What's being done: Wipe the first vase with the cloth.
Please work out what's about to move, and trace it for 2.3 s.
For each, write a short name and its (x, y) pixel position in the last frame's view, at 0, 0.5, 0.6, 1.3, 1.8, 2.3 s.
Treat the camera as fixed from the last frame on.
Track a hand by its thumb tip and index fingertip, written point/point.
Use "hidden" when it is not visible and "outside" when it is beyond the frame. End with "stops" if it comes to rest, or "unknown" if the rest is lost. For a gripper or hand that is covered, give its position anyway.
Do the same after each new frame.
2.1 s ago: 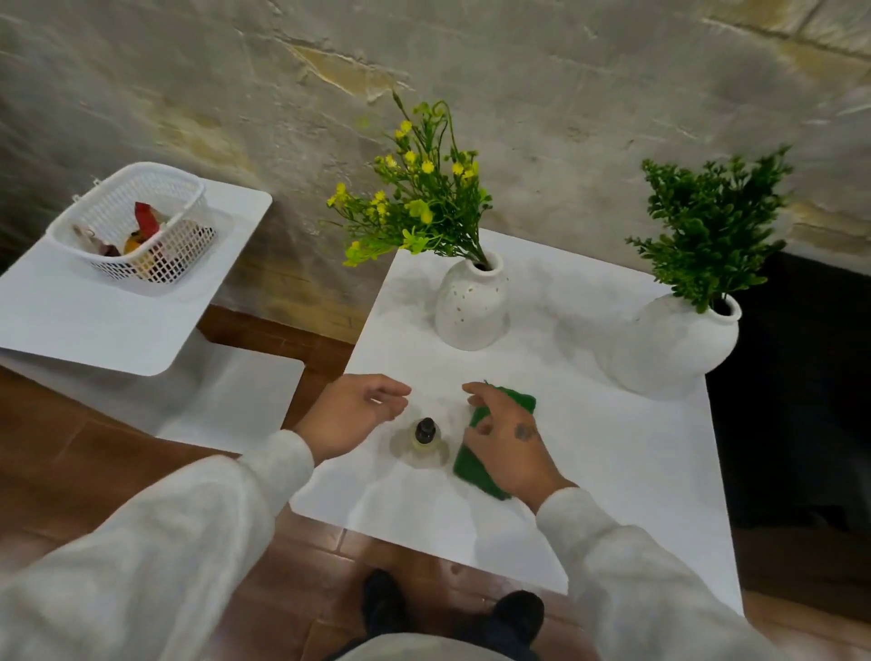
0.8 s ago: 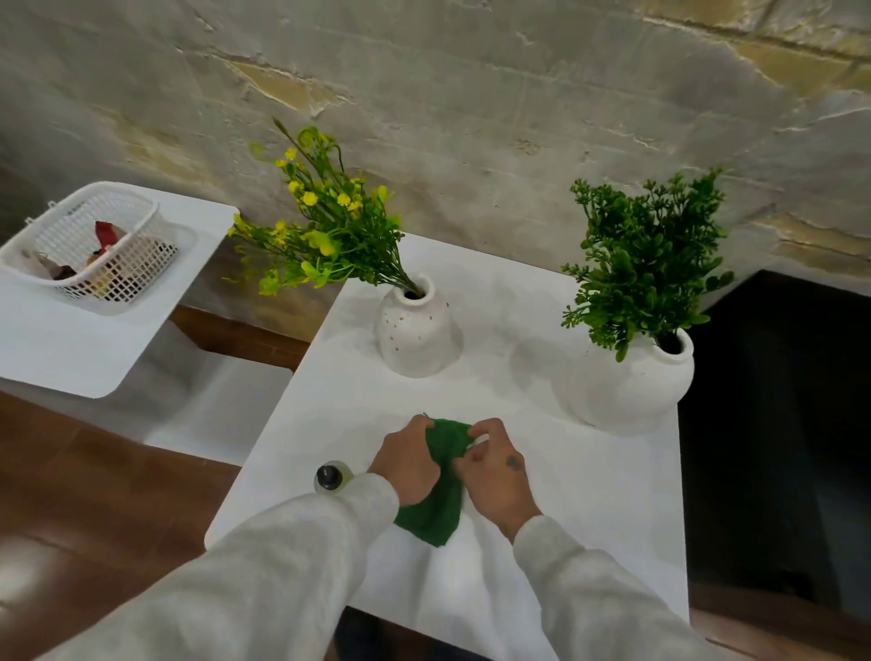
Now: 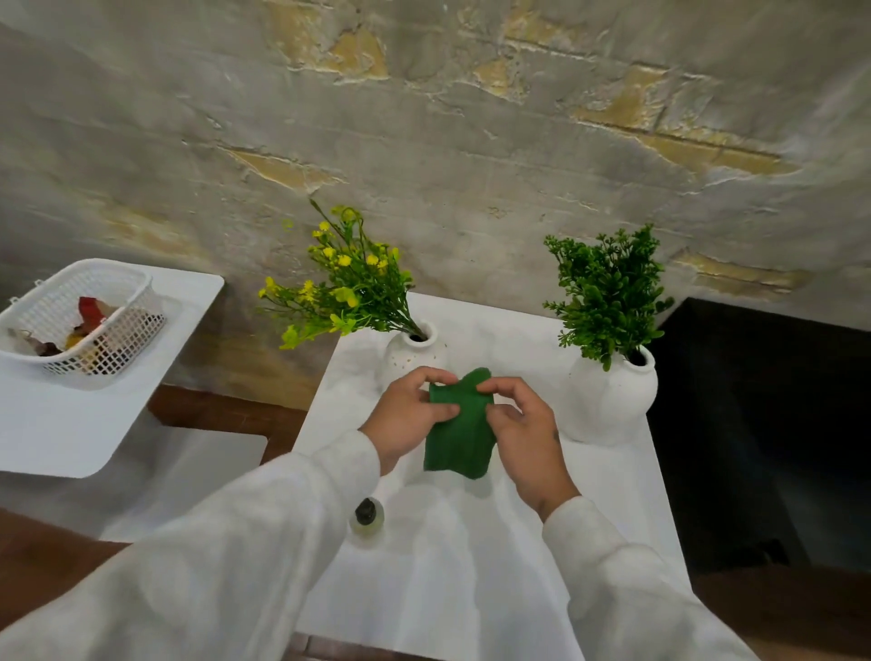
green cloth: (461, 427) (467, 415) (467, 407) (490, 381) (480, 366) (455, 377)
left hand: (457, 409)/(460, 383) (470, 389)/(485, 364) (468, 380)/(474, 355) (427, 305)/(401, 305) (439, 322)/(422, 313) (446, 339)/(432, 319)
right hand: (494, 410)/(480, 391) (466, 394)/(471, 368) (468, 386)/(474, 361) (494, 358)/(500, 356) (481, 345)/(482, 339) (454, 358)/(451, 338)

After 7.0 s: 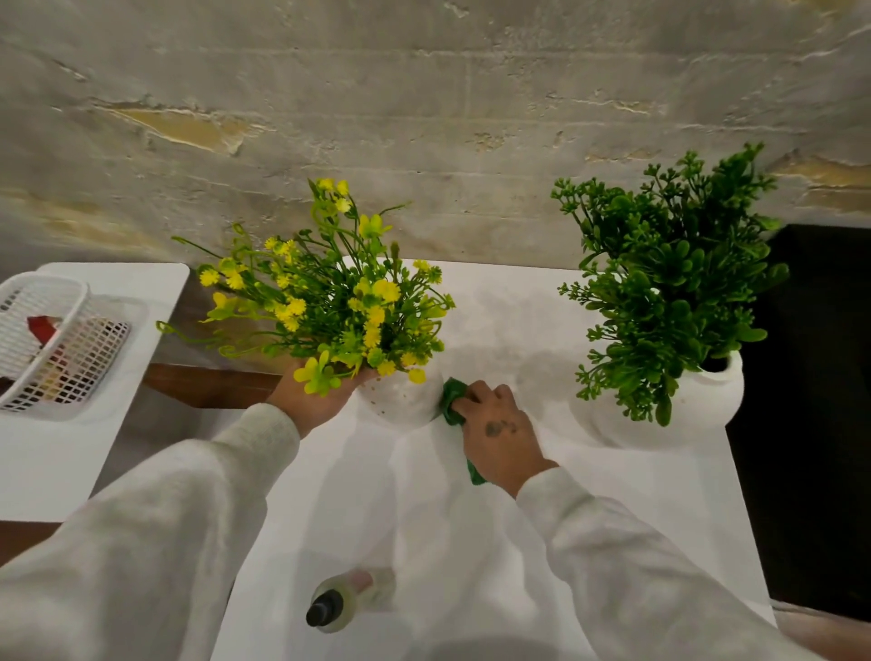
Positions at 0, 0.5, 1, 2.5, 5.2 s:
green cloth: (459, 413) (460, 402) (436, 396) (433, 401) (425, 414)
right hand: (470, 418)/(451, 403) (469, 397)/(453, 386) (447, 376)/(428, 356) (443, 385)/(424, 361) (445, 414)/(418, 381)

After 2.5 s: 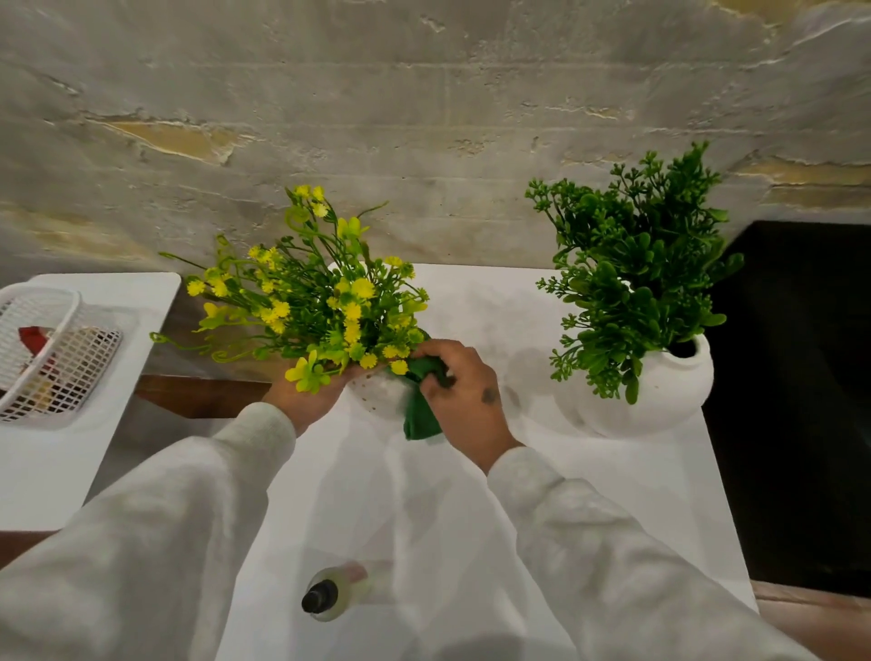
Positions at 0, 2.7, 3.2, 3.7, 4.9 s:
green cloth: (422, 395) (414, 408) (411, 405) (430, 414) (433, 438)
right hand: (431, 379)/(412, 356) (433, 407)/(407, 376) (431, 404)/(404, 373) (447, 391)/(430, 366) (448, 417)/(438, 391)

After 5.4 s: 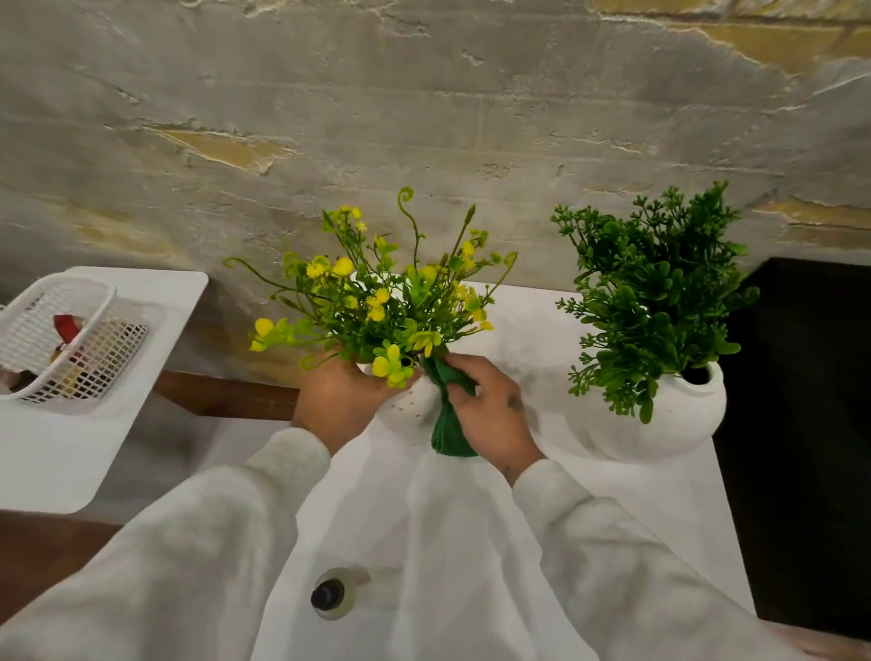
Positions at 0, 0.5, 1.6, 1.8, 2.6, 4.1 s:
green cloth: (448, 406) (435, 409) (415, 408) (420, 398) (425, 408) (426, 407)
white vase with yellow flowers: (408, 401) (403, 401) (393, 396) (390, 400) (398, 404) (397, 396)
left hand: (400, 347)/(401, 378) (369, 370)/(393, 371) (390, 379)/(380, 364) (341, 436)/(391, 396) (370, 358)/(382, 375) (372, 360)/(404, 370)
right hand: (455, 386)/(438, 357) (446, 391)/(424, 366) (435, 412)/(404, 392) (439, 402)/(412, 375) (442, 394)/(420, 361) (449, 414)/(429, 388)

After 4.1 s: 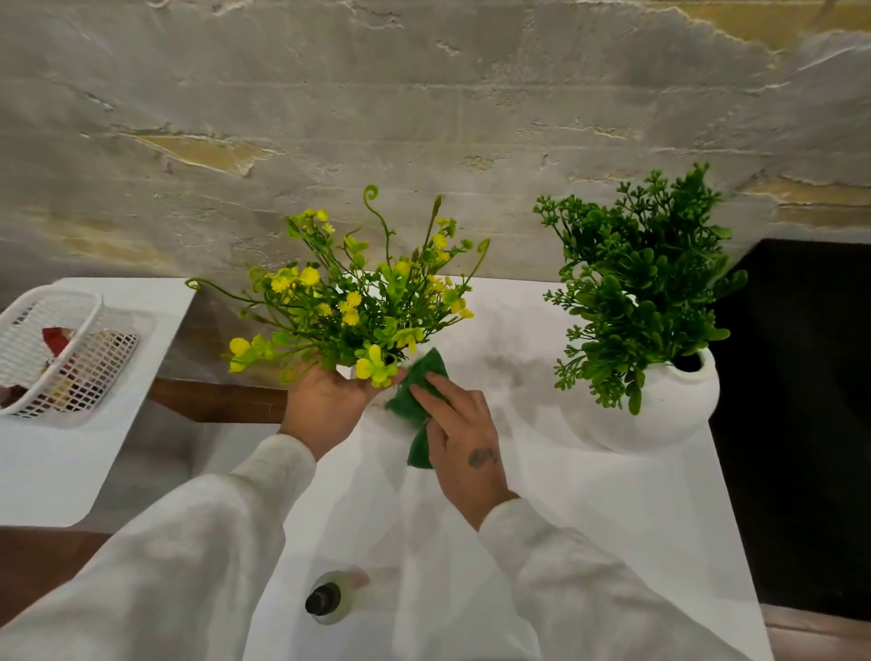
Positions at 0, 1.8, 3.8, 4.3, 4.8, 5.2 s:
green cloth: (418, 406) (433, 421) (413, 408) (421, 406) (428, 448) (443, 419)
left hand: (359, 361)/(394, 370) (388, 373)/(366, 370) stops
right hand: (441, 413)/(420, 386) (456, 400)/(445, 379) (436, 380)/(411, 354) (438, 379)/(413, 349) (435, 436)/(428, 431) (456, 391)/(442, 393)

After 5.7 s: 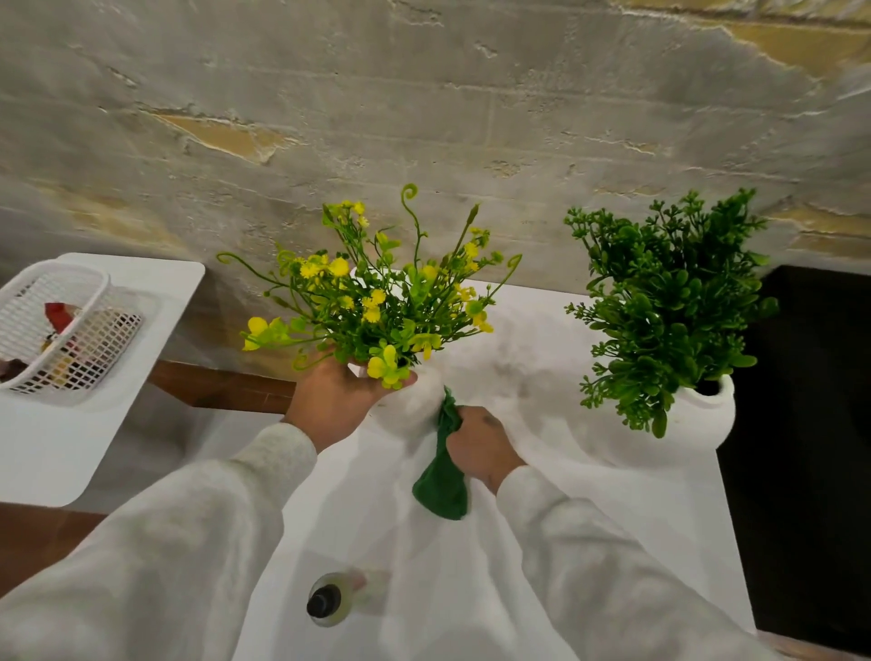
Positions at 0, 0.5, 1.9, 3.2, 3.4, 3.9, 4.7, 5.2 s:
green cloth: (444, 459) (449, 415) (402, 425) (424, 398) (407, 400) (431, 410) (435, 409) (421, 422)
white vase with yellow flowers: (407, 395) (401, 392) (381, 393) (392, 392) (384, 390) (396, 391) (395, 390) (386, 389)
left hand: (393, 374)/(369, 380) (415, 357)/(387, 365) (407, 369)/(380, 372) (407, 363)/(371, 347) (407, 362)/(379, 351) (413, 373)/(376, 347) (400, 367)/(369, 345) (363, 364)/(406, 366)
right hand: (461, 432)/(453, 431) (460, 392)/(438, 364) (425, 436)/(403, 387) (445, 383)/(430, 346) (422, 407)/(414, 372) (452, 392)/(434, 366) (452, 391)/(432, 373) (446, 416)/(433, 391)

